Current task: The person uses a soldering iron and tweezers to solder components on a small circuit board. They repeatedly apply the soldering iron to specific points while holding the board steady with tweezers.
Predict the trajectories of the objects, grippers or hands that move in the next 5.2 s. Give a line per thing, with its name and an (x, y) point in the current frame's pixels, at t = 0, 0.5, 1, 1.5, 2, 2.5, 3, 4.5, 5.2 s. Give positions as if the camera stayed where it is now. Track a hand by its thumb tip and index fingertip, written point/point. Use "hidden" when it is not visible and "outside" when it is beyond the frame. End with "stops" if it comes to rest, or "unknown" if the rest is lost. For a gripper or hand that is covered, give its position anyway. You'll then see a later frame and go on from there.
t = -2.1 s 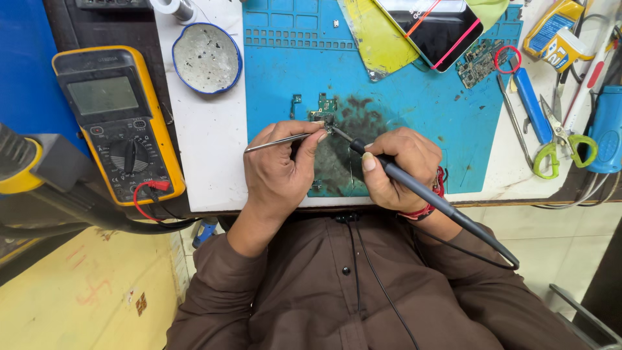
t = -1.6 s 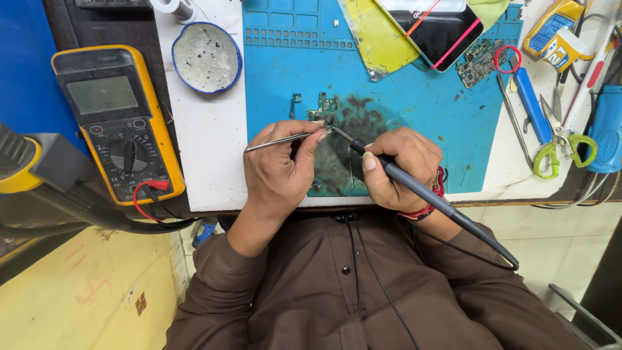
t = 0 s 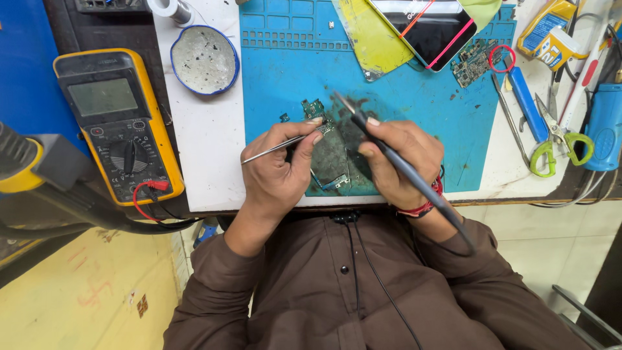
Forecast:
grey soldering iron: (400, 163) (406, 173) stops
right hand: (362, 146)/(374, 126) (364, 147)/(370, 144) (361, 145)/(369, 144) (362, 145)/(370, 144) (363, 145)/(371, 144) (365, 143)/(372, 141) (364, 144)/(371, 141) (364, 148)/(371, 146) (363, 149)/(370, 146)

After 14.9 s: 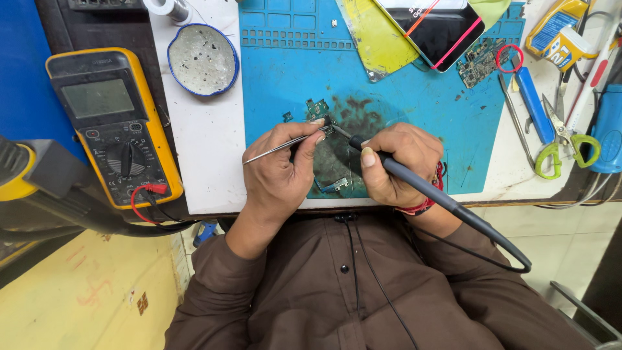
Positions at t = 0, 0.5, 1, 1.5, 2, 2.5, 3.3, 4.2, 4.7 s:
grey soldering iron: (408, 176) (415, 172) (410, 162) (418, 164) (418, 164) (422, 168) (417, 171) stops
metal tweezers: (285, 146) (283, 142) (282, 135) (173, 128) (175, 91) (236, 136) (285, 135) stops
left hand: (321, 132)/(314, 126) (321, 131)/(314, 124) (318, 125)/(312, 117) (218, 92)/(208, 81) (212, 66)/(202, 61) (284, 117)/(277, 109) (322, 125)/(315, 123) stops
right hand: (365, 144)/(374, 146) (371, 141)/(379, 142) (365, 134)/(374, 137) (374, 134)/(382, 134) (374, 136)/(381, 135) (378, 138)/(386, 138) (371, 141)/(381, 144) stops

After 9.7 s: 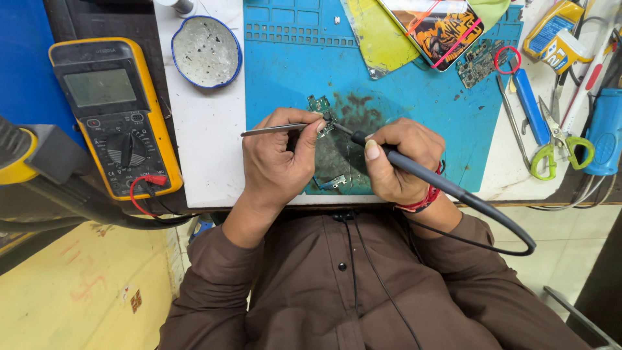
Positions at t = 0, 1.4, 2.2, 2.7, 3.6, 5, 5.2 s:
grey soldering iron: (413, 169) (347, 151) (420, 183) stops
metal tweezers: (284, 128) (227, 130) (288, 131) (289, 131) (289, 133) (289, 132) (284, 131)
small green circuit board: (318, 116) (312, 130) (327, 117) stops
left hand: (320, 120)/(313, 117) (266, 117)/(253, 110) (322, 127)/(313, 124) stops
right hand: (368, 139)/(379, 142) (329, 137)/(325, 109) (373, 152)/(378, 152) stops

